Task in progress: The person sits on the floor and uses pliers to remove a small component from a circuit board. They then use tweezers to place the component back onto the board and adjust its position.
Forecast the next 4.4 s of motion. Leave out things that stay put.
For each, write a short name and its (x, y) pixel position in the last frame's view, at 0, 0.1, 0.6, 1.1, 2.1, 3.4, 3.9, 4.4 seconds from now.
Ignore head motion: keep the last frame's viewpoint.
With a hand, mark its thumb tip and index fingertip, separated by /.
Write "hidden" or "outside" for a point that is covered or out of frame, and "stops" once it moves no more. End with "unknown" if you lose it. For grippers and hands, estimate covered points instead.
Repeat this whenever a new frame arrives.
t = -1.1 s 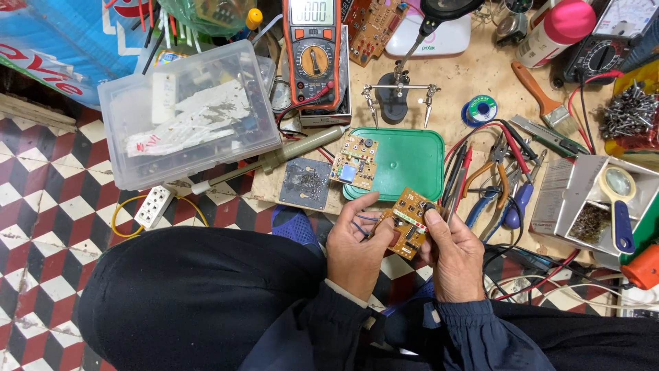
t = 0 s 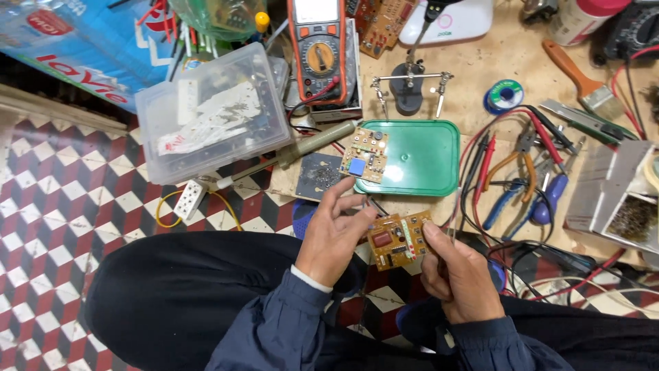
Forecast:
brown circuit board with green underside: (399, 240) (400, 235) (387, 238) (387, 214) (394, 217) (416, 189) (423, 195) (420, 194)
metal tweezers: (454, 221) (455, 219) (455, 223) (455, 222) (450, 220) (474, 229) (470, 212) (468, 210)
left hand: (376, 213)/(358, 179) (375, 221)/(358, 194) (369, 221)/(375, 199) (389, 237)/(388, 213) (393, 231)/(390, 218) (405, 212)/(413, 205) (415, 217)/(418, 206) (416, 218)/(418, 207)
right hand: (425, 225)/(426, 251) (426, 222)/(432, 259) (428, 225)/(404, 229) (419, 226)/(407, 229) (418, 225)/(409, 224) (438, 218)/(433, 203) (428, 211)/(438, 208) (428, 209)/(437, 207)

